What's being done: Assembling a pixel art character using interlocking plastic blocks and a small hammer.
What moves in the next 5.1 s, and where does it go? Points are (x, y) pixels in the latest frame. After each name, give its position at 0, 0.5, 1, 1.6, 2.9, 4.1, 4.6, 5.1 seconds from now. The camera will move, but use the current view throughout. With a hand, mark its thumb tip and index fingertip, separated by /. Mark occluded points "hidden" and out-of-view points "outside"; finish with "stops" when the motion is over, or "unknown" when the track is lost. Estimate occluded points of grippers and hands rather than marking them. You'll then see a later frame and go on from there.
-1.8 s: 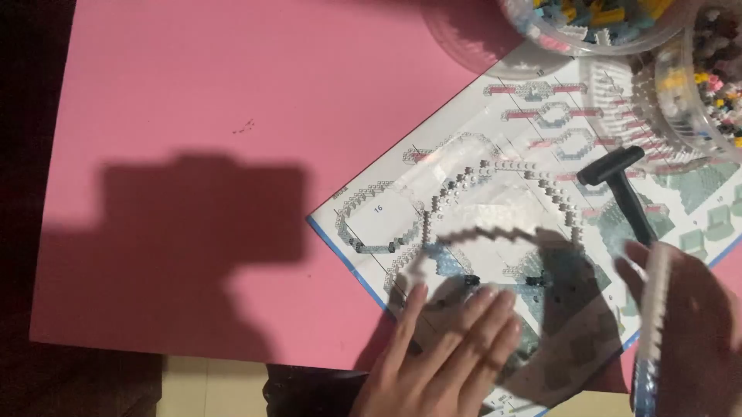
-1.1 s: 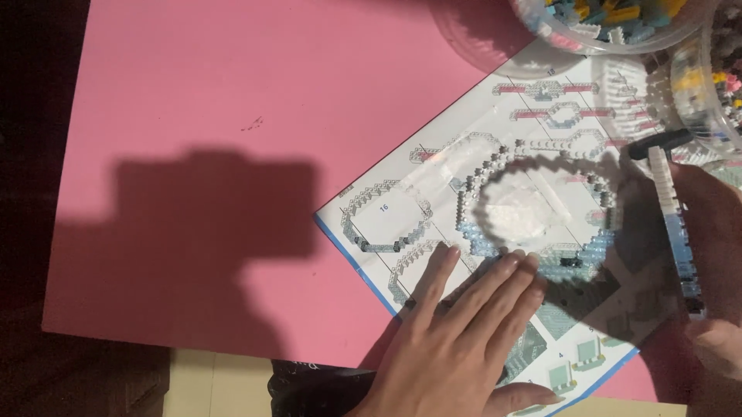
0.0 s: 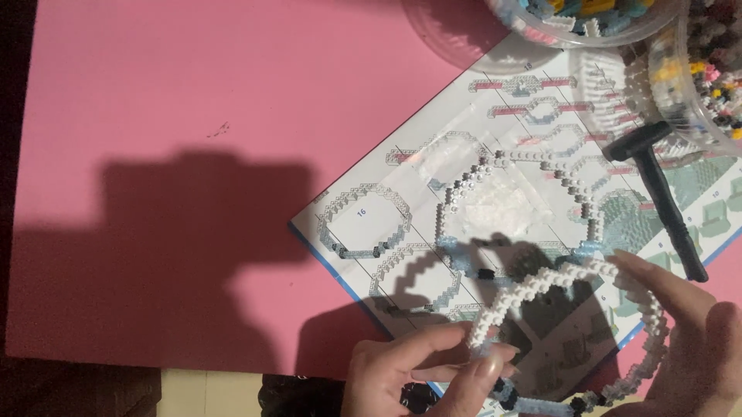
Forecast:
white and blue block ring: (568, 338) (560, 344) (579, 340) (575, 334) (556, 354) (497, 325) (489, 322) (505, 311)
left hand: (493, 354)/(470, 331) (487, 355)/(496, 344) (469, 340)/(475, 333) (481, 369)/(451, 355) (494, 396)/(488, 371) (445, 388)/(447, 373) (439, 380)/(428, 354) (402, 333)/(406, 312)
right hand: (724, 313)/(629, 262) (631, 409)/(657, 267) (678, 329)/(661, 315) (692, 333)/(655, 314) (665, 360)/(640, 339) (618, 347)/(598, 334) (604, 329)/(597, 330) (607, 327)/(602, 323)

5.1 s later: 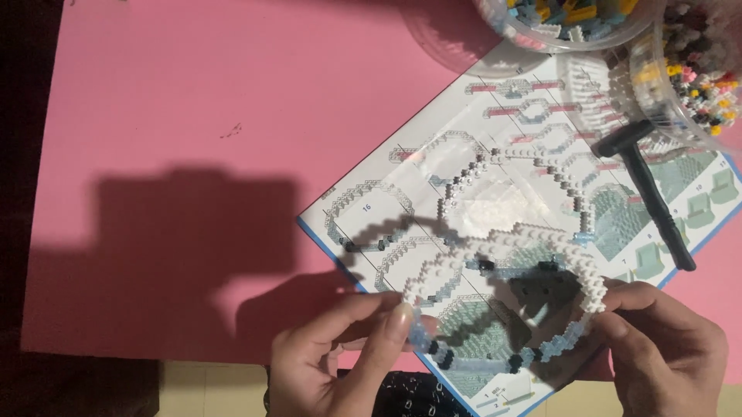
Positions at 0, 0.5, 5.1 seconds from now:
white and blue block ring: (503, 299) (514, 312) (557, 358)
left hand: (406, 316)/(409, 299) (416, 327)/(417, 309) (481, 371)/(468, 375)
right hand: (601, 315)/(596, 312) (612, 327)/(606, 318) unknown

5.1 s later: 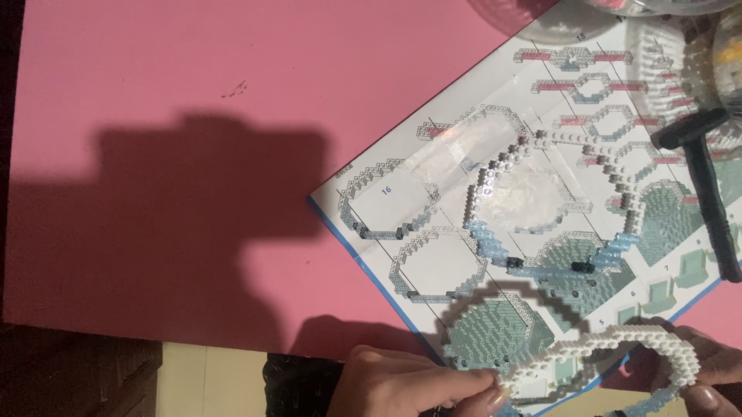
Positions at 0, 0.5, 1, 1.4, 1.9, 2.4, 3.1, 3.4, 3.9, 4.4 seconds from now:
white and blue block ring: (596, 376) (592, 375) (577, 365) (581, 307) (564, 207) (566, 205) (560, 211) (562, 211) (559, 209) (557, 209)
left hand: (504, 381)/(489, 383) (501, 380)/(483, 388) (488, 373)/(482, 362) (492, 328)/(496, 308) (470, 198)/(463, 212) (488, 180)/(471, 215) (475, 242)/(485, 193) (472, 238)/(491, 193) (468, 231)/(483, 187) (466, 230)/(481, 185)

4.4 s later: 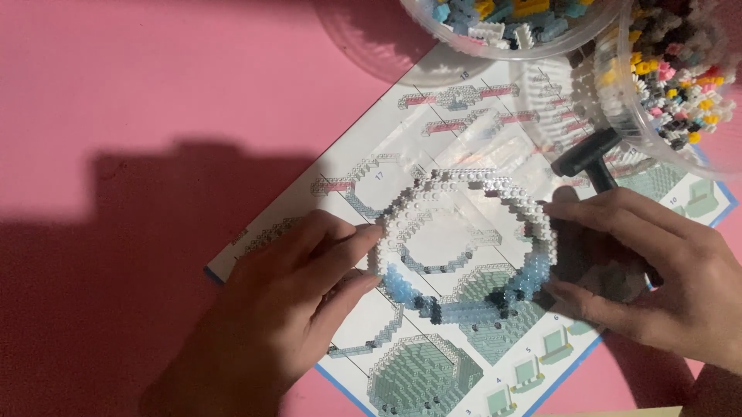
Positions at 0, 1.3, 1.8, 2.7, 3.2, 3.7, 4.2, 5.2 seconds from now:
white and blue block ring: (466, 247) (460, 247) (457, 247) (450, 240) (452, 241) (455, 244) (454, 243) (453, 251)
white, grey and blue block ring: (465, 246) (465, 246) (465, 246) (450, 240) (453, 242) (455, 245) (455, 243) (453, 252)
left hand: (372, 283)/(379, 238) (367, 278)/(378, 235) (361, 275)/(374, 233) (360, 271)/(364, 236) (361, 270)/(365, 232) (375, 260)/(368, 236) (368, 243)/(374, 226) (359, 249)/(360, 228)
right hand: (550, 295)/(551, 211) (541, 295)/(547, 215) (539, 296)/(547, 216) (527, 297)/(542, 218) (541, 298)/(539, 213) (540, 295)/(538, 216) (539, 300)/(542, 214) (525, 238)/(547, 236)

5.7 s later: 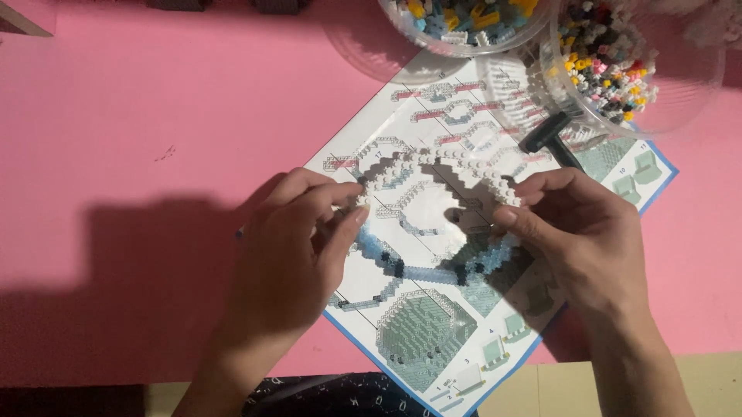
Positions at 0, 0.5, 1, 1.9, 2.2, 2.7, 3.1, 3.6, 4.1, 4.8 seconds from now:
white and blue block ring: (438, 217) (445, 263) (428, 355) (378, 393) (378, 393) (434, 402) (380, 372) (302, 386) (229, 359) (213, 322)
white, grey and blue block ring: (438, 217) (444, 264) (426, 355) (375, 400) (375, 402) (429, 413) (373, 377) (291, 388) (212, 353) (208, 315)
left hand: (359, 211)/(360, 198) (391, 263)/(379, 199) (456, 380)/(443, 348) outside/(352, 376) (325, 407)/(320, 367) (348, 378)/(342, 343) (320, 375)/(310, 346) (268, 374)/(279, 364) (206, 336)/(226, 320) (197, 285)/(224, 270)
right hand: (500, 216)/(521, 202) (530, 286)/(566, 257) (511, 385)/(541, 323) outside/(451, 359) outside/(455, 380) outside/(479, 392) (440, 380)/(449, 341) (347, 369)/(362, 370) (282, 363)/(306, 355) (336, 272)/(344, 239)

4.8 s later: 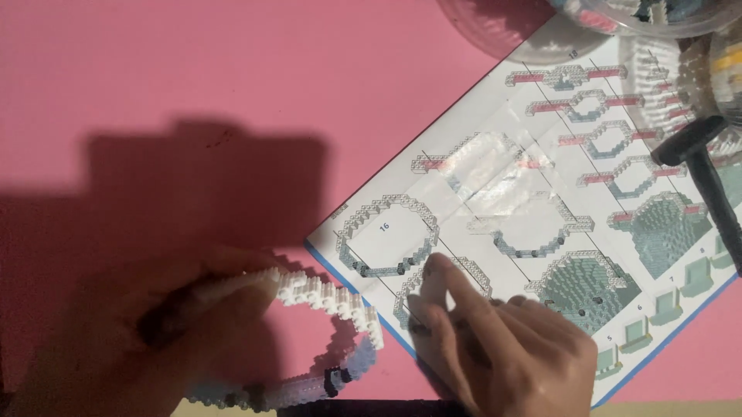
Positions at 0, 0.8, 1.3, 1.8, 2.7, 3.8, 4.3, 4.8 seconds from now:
white and blue block ring: (278, 339) hidden hidden (277, 312) (282, 315) stops
white, grey and blue block ring: (278, 339) hidden hidden (277, 312) (282, 315) stops
right hand: (430, 301)/(442, 262) (508, 345)/(494, 318) (500, 343)/(485, 324) (516, 324)/(504, 302) (507, 329)/(497, 308) (501, 330)/(491, 312) (508, 311)/(496, 293) (518, 317)/(504, 292)

